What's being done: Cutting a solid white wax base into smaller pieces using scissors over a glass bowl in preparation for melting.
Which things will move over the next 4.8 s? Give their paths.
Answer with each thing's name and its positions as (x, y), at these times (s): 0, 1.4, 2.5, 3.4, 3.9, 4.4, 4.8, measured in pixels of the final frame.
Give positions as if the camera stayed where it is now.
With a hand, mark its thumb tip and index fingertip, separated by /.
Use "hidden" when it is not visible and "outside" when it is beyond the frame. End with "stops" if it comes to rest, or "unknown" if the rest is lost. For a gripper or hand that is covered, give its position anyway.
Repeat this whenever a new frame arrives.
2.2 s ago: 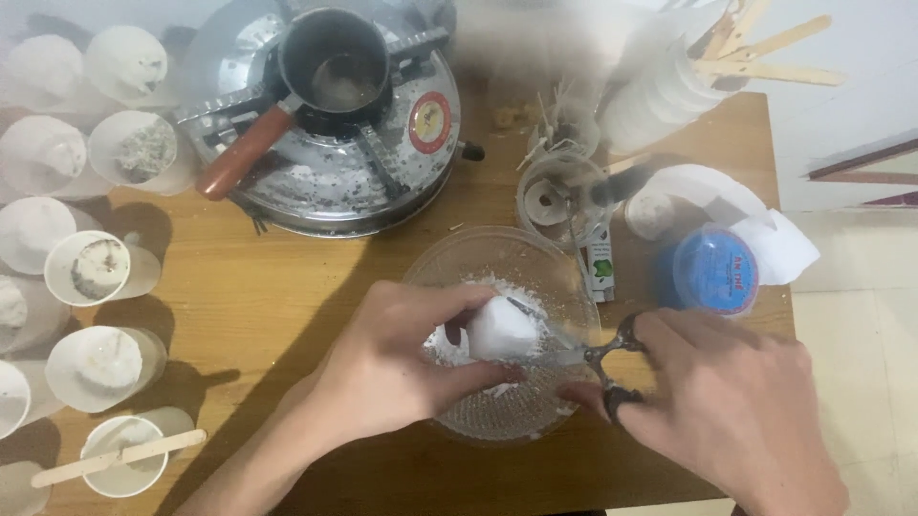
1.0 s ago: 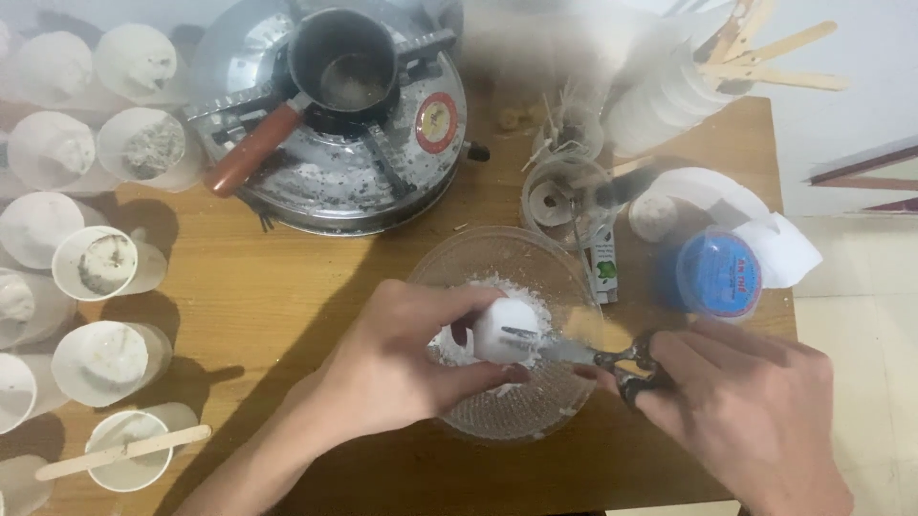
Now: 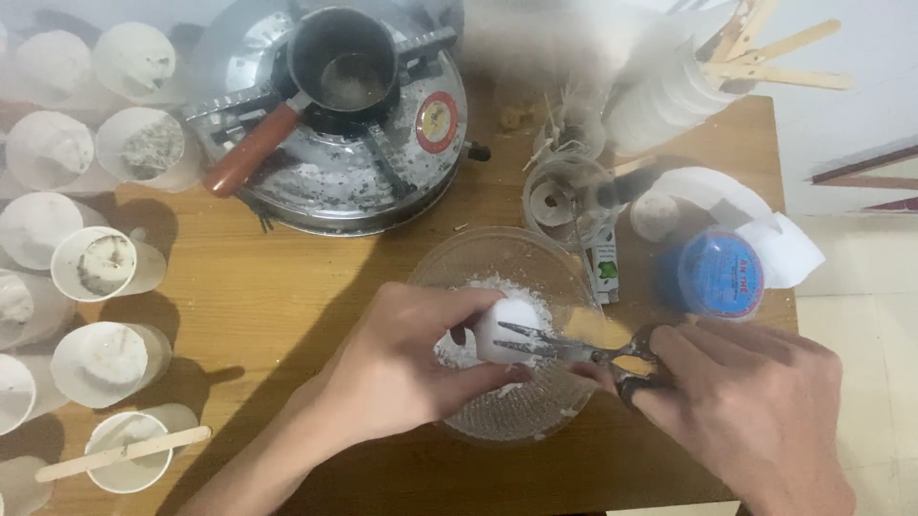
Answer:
left hand: (526, 380)/(521, 323) (528, 379)/(474, 365) (526, 378)/(466, 371) (527, 384)/(521, 336) (521, 369)/(487, 352) (523, 366)/(499, 343) (527, 371)/(519, 336)
right hand: (594, 356)/(677, 373) (583, 364)/(687, 387) (584, 365)/(687, 386) (565, 375)/(661, 375) (572, 368)/(680, 386) (585, 372)/(678, 386) (569, 373)/(663, 385)

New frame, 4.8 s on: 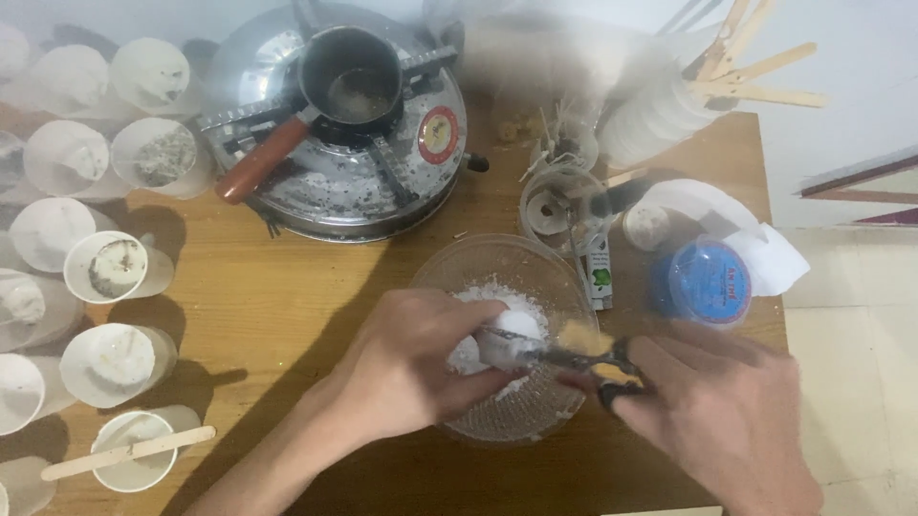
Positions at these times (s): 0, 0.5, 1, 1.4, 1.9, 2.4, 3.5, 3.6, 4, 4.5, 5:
white wax block: (509, 340) (503, 333) (504, 330) (505, 329) (504, 333) (501, 325) (510, 339) (514, 344) (489, 312) (509, 328) (471, 292)
black-handled metal scissors: (578, 361) (575, 353) (581, 350) (579, 352) (573, 353) (579, 349) (581, 352) (581, 358) (592, 347) (595, 326) (653, 321)
left hand: (525, 370)/(517, 336) (523, 367)/(510, 347) (525, 364)/(514, 328) (524, 359)/(480, 358) (515, 366)/(507, 306) (522, 354)/(495, 331) (521, 368)/(520, 319) (525, 381)/(516, 319) (501, 337)/(478, 328) (528, 355)/(488, 332) (484, 316)/(441, 300)
right hand: (565, 375)/(655, 386) (572, 360)/(646, 373) (647, 339)/(662, 372) (580, 353)/(649, 366) (551, 370)/(643, 359) (567, 358)/(655, 369) (566, 359)/(673, 381) (551, 365)/(650, 351) (629, 350)/(681, 374) (660, 352)/(700, 346) (686, 370)/(772, 340)

